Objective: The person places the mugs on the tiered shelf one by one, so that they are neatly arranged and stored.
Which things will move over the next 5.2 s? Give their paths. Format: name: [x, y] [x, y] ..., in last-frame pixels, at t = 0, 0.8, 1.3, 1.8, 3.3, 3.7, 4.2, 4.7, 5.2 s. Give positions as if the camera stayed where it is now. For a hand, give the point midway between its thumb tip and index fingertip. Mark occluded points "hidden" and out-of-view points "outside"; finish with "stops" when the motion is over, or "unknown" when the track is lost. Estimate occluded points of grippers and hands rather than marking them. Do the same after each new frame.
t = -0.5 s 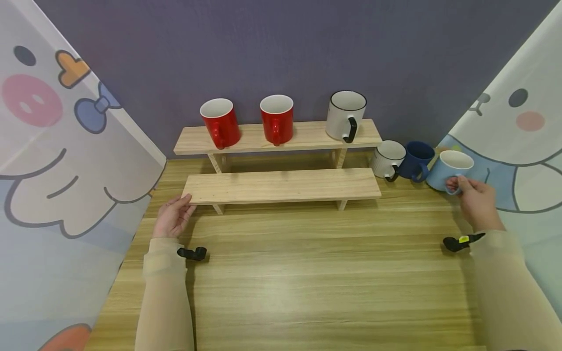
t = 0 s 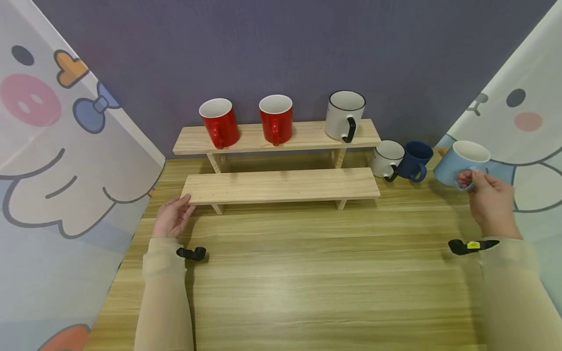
light blue mug: [461, 164] [450, 157] [426, 161] [402, 169] [347, 173] stops
right hand: [480, 170] [470, 168] [448, 175] [422, 184] [351, 186] stops

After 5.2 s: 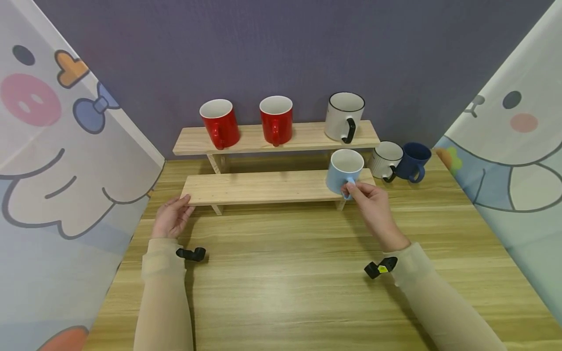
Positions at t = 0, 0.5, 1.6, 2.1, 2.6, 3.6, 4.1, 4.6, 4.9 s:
right hand: [349, 186] [355, 187] [396, 175] [410, 172] [404, 170] [392, 168] [392, 167] [395, 167] [400, 166]

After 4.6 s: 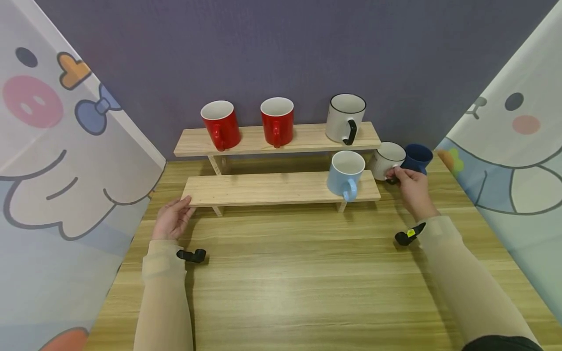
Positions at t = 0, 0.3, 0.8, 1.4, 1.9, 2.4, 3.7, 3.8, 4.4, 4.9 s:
small white mug with black rim and handle: [388, 162] [391, 160] [395, 164] [398, 176] [391, 195] [372, 214] [295, 209] [290, 207] [277, 184] [284, 178]
right hand: [396, 169] [401, 168] [414, 174] [429, 187] [429, 205] [411, 220] [320, 221] [313, 219] [283, 198] [280, 191]

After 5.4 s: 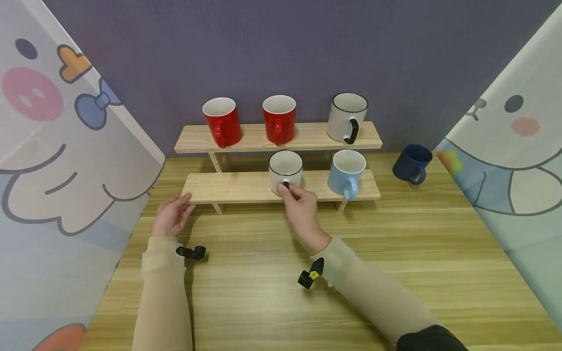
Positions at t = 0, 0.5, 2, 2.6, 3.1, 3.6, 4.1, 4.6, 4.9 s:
right hand: [276, 187] [274, 189] [297, 194] [344, 184] [403, 165] [429, 160] [436, 162] [424, 169] [424, 168]

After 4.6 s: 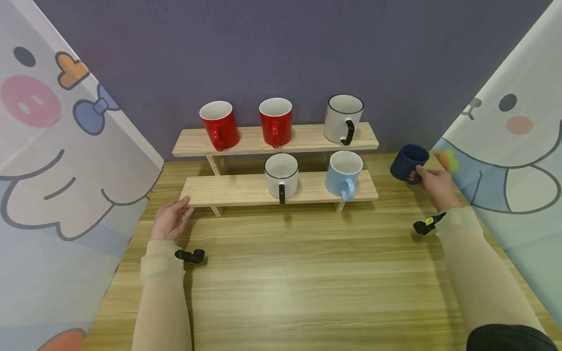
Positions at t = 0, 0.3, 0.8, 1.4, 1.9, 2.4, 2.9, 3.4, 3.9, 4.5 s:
dark blue mug: [409, 163] [409, 163] [409, 163] [417, 164] [421, 167] [407, 182] [367, 205] [307, 224] [247, 213] hidden
right hand: [420, 169] [420, 168] [419, 169] [433, 170] [446, 179] [444, 198] [405, 216] [343, 231] [270, 224] unknown

